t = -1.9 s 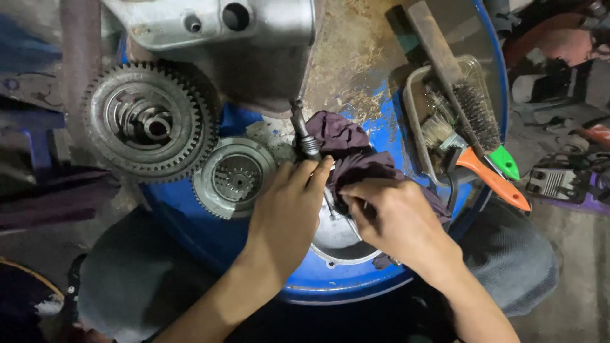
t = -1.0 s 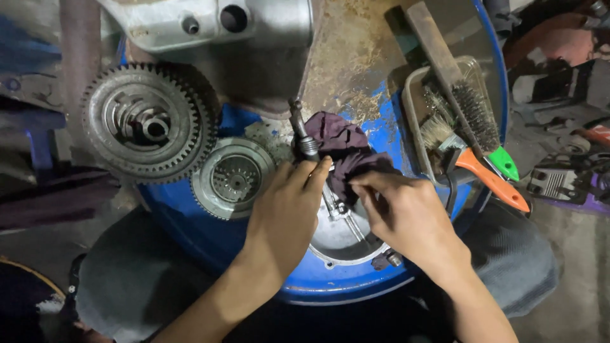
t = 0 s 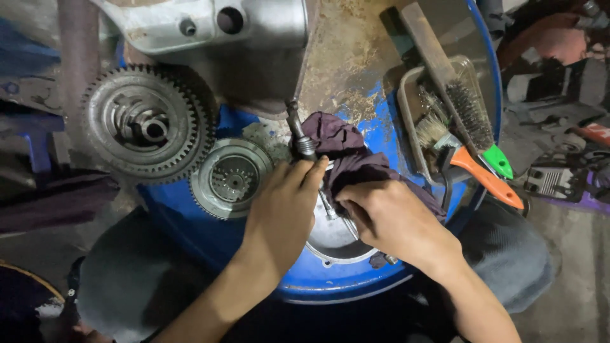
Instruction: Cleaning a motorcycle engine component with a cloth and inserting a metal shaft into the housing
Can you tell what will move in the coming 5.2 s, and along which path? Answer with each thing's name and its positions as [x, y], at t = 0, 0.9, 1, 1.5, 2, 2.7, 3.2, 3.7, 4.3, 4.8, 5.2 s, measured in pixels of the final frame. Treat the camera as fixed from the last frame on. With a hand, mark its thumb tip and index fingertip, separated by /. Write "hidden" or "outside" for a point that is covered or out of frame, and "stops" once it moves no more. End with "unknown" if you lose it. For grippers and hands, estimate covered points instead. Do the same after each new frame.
dark purple cloth: [355, 162] [348, 163] [354, 161] [343, 148] [355, 156] [359, 162] [360, 164] [363, 168] stops
left hand: [308, 199]/[328, 160] [315, 153]/[327, 138] [318, 129]/[324, 143] [306, 94]/[304, 104] [300, 109]/[300, 106] [309, 98]/[304, 110] [303, 101]/[306, 114] [307, 101]/[307, 117] [306, 106]/[307, 118] stops
right hand: [346, 201]/[338, 206] [344, 190]/[340, 189] [340, 187]/[342, 187] [339, 188]/[337, 190] [371, 201]/[367, 204] [371, 210]/[369, 217] [360, 211]/[365, 221] [358, 219]/[374, 226] [362, 220]/[366, 225] [366, 225]/[373, 232] [366, 218]/[364, 220]

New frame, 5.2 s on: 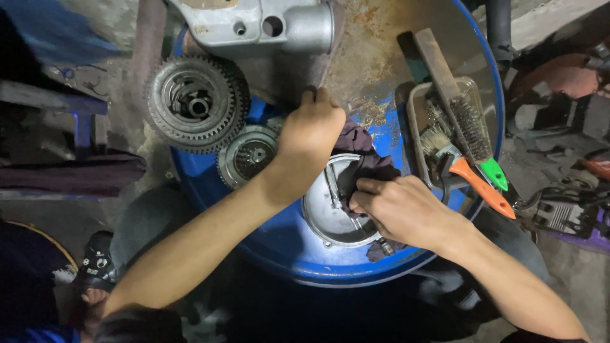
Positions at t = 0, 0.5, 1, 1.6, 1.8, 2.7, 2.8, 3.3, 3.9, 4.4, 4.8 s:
left hand: [324, 104]/[323, 114] [323, 104]/[324, 112] [322, 110]/[324, 116] [314, 121]/[323, 114] [338, 116]/[342, 128] [339, 184]/[326, 179] [336, 182]/[327, 178] [345, 196]/[339, 198] [344, 196]/[346, 207] [339, 186]/[342, 191] [339, 185]/[343, 191]
right hand: [367, 206]/[364, 208] [356, 204]/[368, 203] [363, 214]/[367, 214] [378, 205]/[379, 203] [374, 206]/[372, 202] [377, 194]/[366, 192] [370, 204]/[364, 199] [359, 206]/[358, 199] [360, 204]/[361, 207] [367, 210]/[362, 209] [368, 212]/[362, 212]

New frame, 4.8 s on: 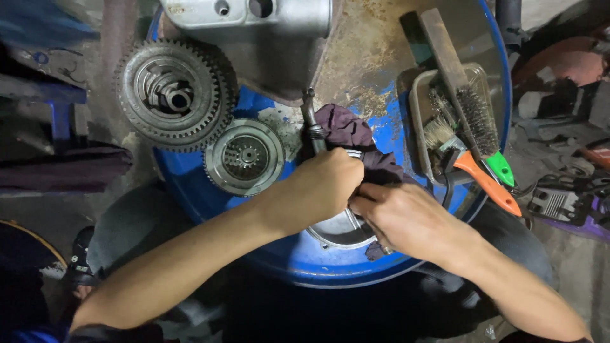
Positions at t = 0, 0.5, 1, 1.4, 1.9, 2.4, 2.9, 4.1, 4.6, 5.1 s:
left hand: [338, 184]/[343, 191] [344, 180]/[345, 189] [339, 181]/[344, 189] [341, 185]/[348, 191] [339, 183]/[349, 188] [341, 181]/[348, 183] [342, 186]/[347, 187] [338, 182]/[346, 190] [334, 165]/[340, 170] [336, 151]/[328, 167]
right hand: [369, 213]/[362, 212] [362, 210]/[360, 216] [365, 213]/[366, 219] [371, 218]/[374, 225] [367, 217]/[369, 224] [365, 208]/[363, 211] [367, 213]/[363, 221] [379, 213]/[366, 223] [371, 200]/[369, 190] [355, 188]/[353, 188]

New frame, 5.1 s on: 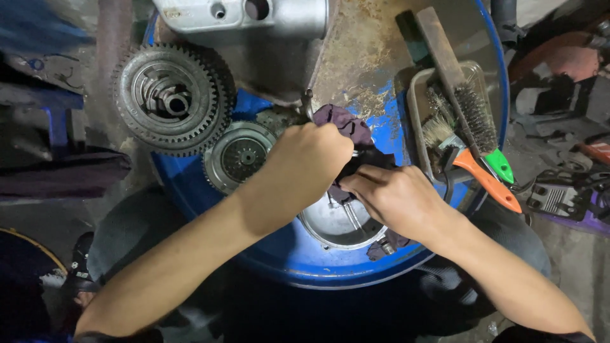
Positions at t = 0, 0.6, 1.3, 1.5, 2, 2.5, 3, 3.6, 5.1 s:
left hand: [335, 152]/[328, 168] [329, 155]/[344, 141] [315, 105]/[319, 114] stops
right hand: [354, 188]/[353, 189] [351, 193]/[354, 195] [337, 183]/[334, 185] [337, 185]/[333, 188] [330, 183]/[326, 182] [330, 181]/[326, 180] [329, 181]/[326, 179] [340, 204]/[335, 199] [335, 199]/[330, 197]

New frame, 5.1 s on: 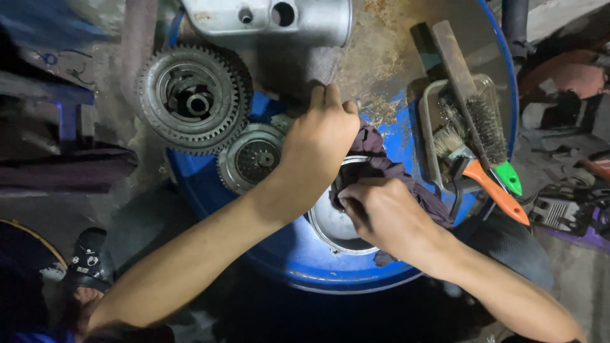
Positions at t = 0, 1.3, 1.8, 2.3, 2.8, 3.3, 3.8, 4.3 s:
dark purple cloth: [376, 166] [370, 164] [372, 173] [375, 179] [362, 173] [370, 161] [368, 158] [369, 153]
left hand: [336, 108]/[337, 118] [333, 110]/[338, 114] [332, 113]/[340, 126] [358, 180]/[357, 185] [318, 173]/[324, 177] [329, 188]/[328, 181] [327, 194]/[329, 184] [331, 191]/[332, 186]
right hand: [346, 203]/[340, 201] [357, 209]/[347, 212] [392, 184]/[382, 184] [388, 178]/[377, 180] [373, 194]/[365, 182] [355, 186]/[350, 183] [353, 185]/[345, 180] [353, 183]/[356, 190]

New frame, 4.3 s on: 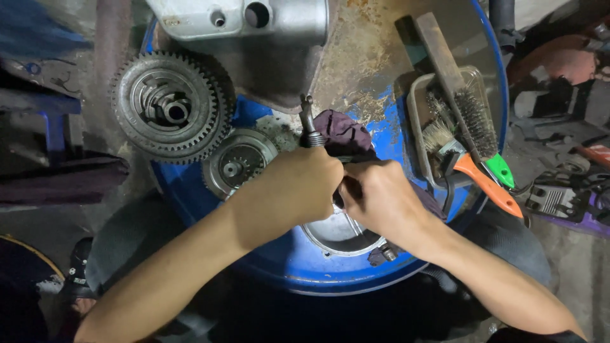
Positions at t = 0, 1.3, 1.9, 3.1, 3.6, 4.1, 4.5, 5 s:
left hand: [321, 193]/[323, 188] [311, 191]/[315, 188] [308, 191]/[313, 189] [312, 193]/[314, 188] [308, 193]/[312, 189] [307, 191]/[313, 187] [306, 192]/[312, 191] [305, 187]/[310, 189]
right hand: [344, 184]/[347, 191] [344, 180]/[339, 179] [362, 180]/[356, 179] [326, 190]/[333, 181] [340, 181]/[332, 180] [338, 177]/[333, 176] [352, 185]/[341, 179] [345, 193]/[339, 190]

